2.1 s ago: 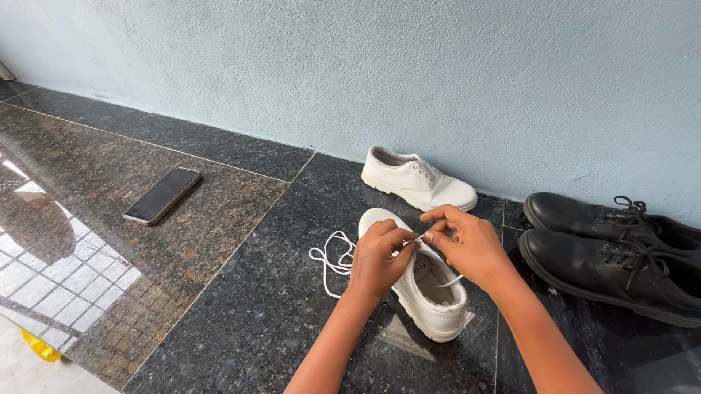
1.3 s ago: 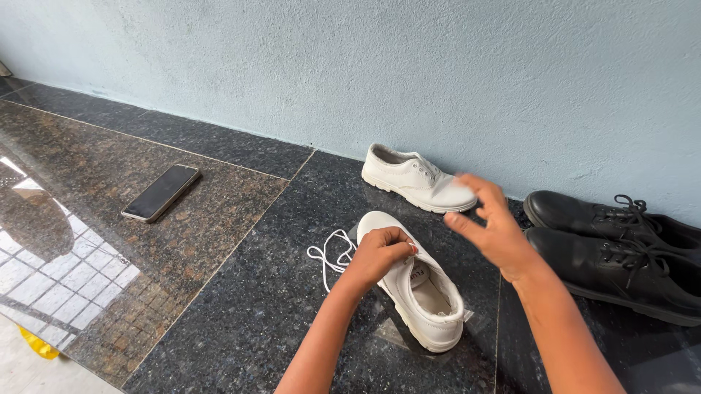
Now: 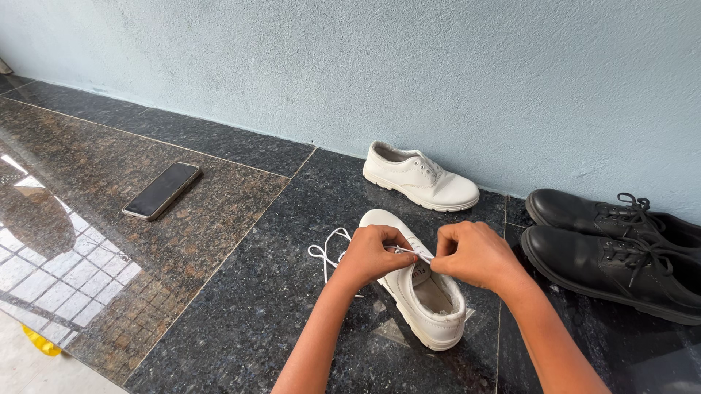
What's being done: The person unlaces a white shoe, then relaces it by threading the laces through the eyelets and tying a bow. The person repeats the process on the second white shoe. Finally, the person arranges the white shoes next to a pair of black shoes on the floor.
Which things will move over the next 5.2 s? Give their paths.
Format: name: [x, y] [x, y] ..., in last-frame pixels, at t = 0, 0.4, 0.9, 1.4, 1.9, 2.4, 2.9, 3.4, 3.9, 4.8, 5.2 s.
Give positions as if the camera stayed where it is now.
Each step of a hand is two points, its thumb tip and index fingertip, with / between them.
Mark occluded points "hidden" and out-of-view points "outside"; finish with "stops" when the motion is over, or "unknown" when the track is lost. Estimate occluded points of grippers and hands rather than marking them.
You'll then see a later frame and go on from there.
white shoelace: [421, 254] [417, 256] [421, 249] [423, 249] [421, 252] [420, 253] [421, 254] [419, 250] [421, 253] [409, 216] [422, 251]
right hand: [437, 267]/[447, 266] [433, 238]/[434, 246] [437, 223]/[432, 214] [453, 207]/[445, 199] [431, 246]/[425, 239] [428, 252]/[424, 245] [428, 251]/[424, 240] [421, 267]/[424, 253] [429, 268]/[433, 261] [410, 206]/[395, 203] [427, 233]/[421, 225]

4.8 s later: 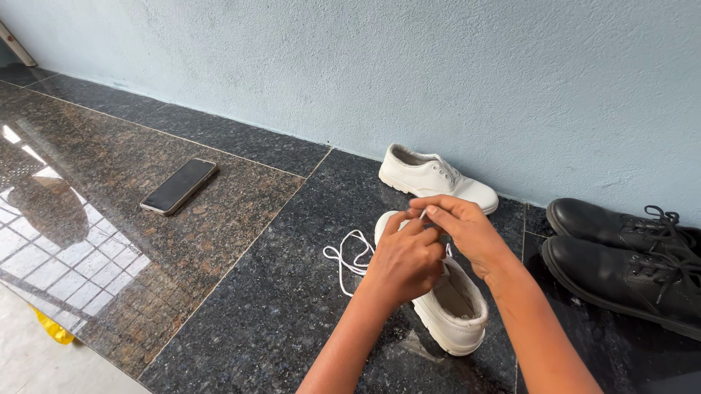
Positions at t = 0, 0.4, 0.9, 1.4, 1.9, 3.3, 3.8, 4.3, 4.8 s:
white shoelace: [427, 219] [439, 255] [443, 247] [441, 244] [434, 241] [439, 245] [436, 242] [440, 244] [440, 248]
left hand: [432, 264]/[431, 260] [434, 258]/[430, 250] [437, 255]/[437, 245] [433, 248]/[426, 243] [430, 245]/[427, 241] [433, 255]/[434, 253] [426, 249]/[427, 253] [430, 253]/[433, 253] [433, 248]/[433, 252]
right hand: [428, 210]/[413, 206] [444, 237]/[438, 228] [446, 243]/[445, 228] [453, 245]/[449, 228] [442, 256]/[438, 248] [439, 258]/[444, 260] [431, 257]/[439, 259] [437, 260]/[443, 262] [442, 271]/[450, 273]

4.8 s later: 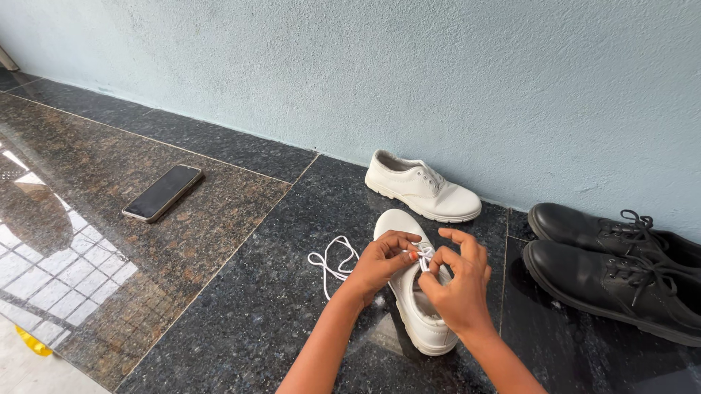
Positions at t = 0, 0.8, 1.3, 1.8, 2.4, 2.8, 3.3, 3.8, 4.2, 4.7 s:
right hand: [426, 276]/[434, 279] [422, 273]/[431, 275] [447, 246]/[434, 250] [436, 249]/[431, 250] [436, 263]/[440, 258] [428, 274]/[437, 269] [427, 265]/[436, 265] [433, 262]/[442, 251] [432, 250]/[427, 246] [431, 260]/[442, 261]

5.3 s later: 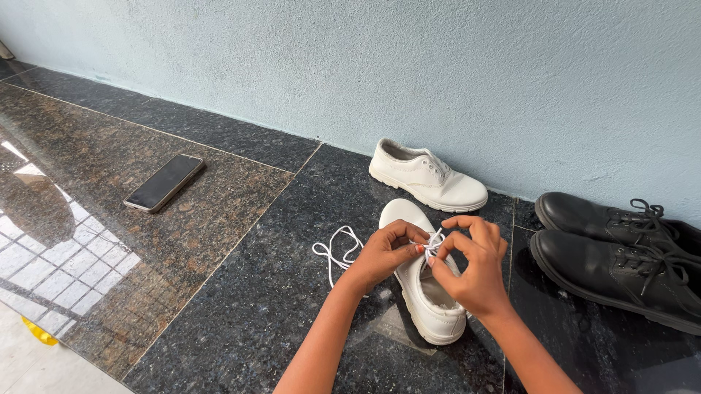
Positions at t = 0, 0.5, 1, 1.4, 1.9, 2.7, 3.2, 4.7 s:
white shoe: [423, 275] [423, 275] [423, 275] [423, 275] [423, 275] [421, 280] [421, 281] [464, 264]
white shoelace: [433, 246] [430, 248] [429, 246] [429, 246] [429, 245] [432, 249] [430, 250] [497, 213]
left hand: [424, 250]/[422, 243] [424, 250]/[421, 244] [416, 246]/[413, 241] [412, 242]/[409, 239] [421, 239]/[413, 243] [434, 248]/[424, 254] [428, 249]/[428, 248] [418, 235]/[410, 217]
right hand: [433, 264]/[441, 264] [431, 259]/[439, 254] [442, 251]/[446, 252] [444, 248]/[449, 248] [437, 246]/[444, 244] [432, 249]/[447, 255] [433, 250]/[443, 255] [494, 255]/[484, 228]

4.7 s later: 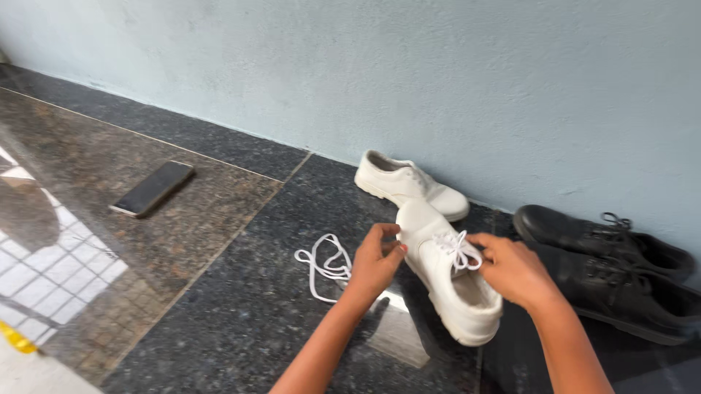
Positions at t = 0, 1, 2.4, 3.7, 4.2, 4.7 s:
white shoe: [449, 273] [489, 252] [465, 232] stops
white shoe: [409, 184] [387, 252] [407, 245] stops
white shoelace: [324, 266] [324, 266] [336, 265] [387, 275] [389, 280] [384, 275]
left hand: [405, 244]/[398, 226] [379, 263]/[385, 215] [330, 246]/[322, 236] [384, 248]/[390, 235] [405, 243]/[411, 232] [406, 251]/[414, 248]
right hand: [479, 264]/[469, 238] [512, 238]/[509, 223] [355, 255]/[354, 252] [434, 254]/[438, 252] [430, 257]/[435, 257] [429, 263]/[433, 261]

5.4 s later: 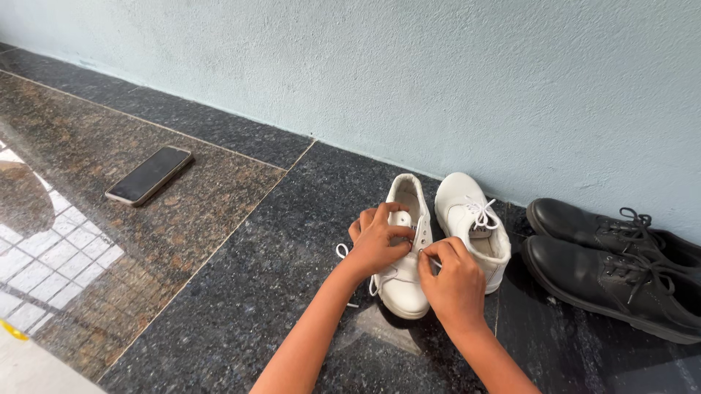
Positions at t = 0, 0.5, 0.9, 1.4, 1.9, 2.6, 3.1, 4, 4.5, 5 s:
white shoe: [404, 247] [404, 248] [401, 248] [401, 237] [380, 239] stops
white shoelace: [378, 279] [380, 281] [381, 280] [417, 246] [363, 218] [371, 248] [373, 255] [364, 264] stops
left hand: [407, 250]/[413, 242] [406, 252]/[411, 241] [406, 250]/[407, 242] [399, 226]/[399, 219] [304, 185]/[309, 183] [389, 211]/[392, 202] [364, 234]/[383, 198] [363, 243]/[375, 220] stops
right hand: [423, 256]/[429, 257] [422, 256]/[426, 255] [421, 256]/[426, 253] [415, 252]/[427, 239] [412, 263]/[404, 247] [391, 207]/[389, 194] [389, 210]/[382, 202] [390, 231]/[381, 230] [383, 235]/[381, 230] [386, 237]/[380, 229]

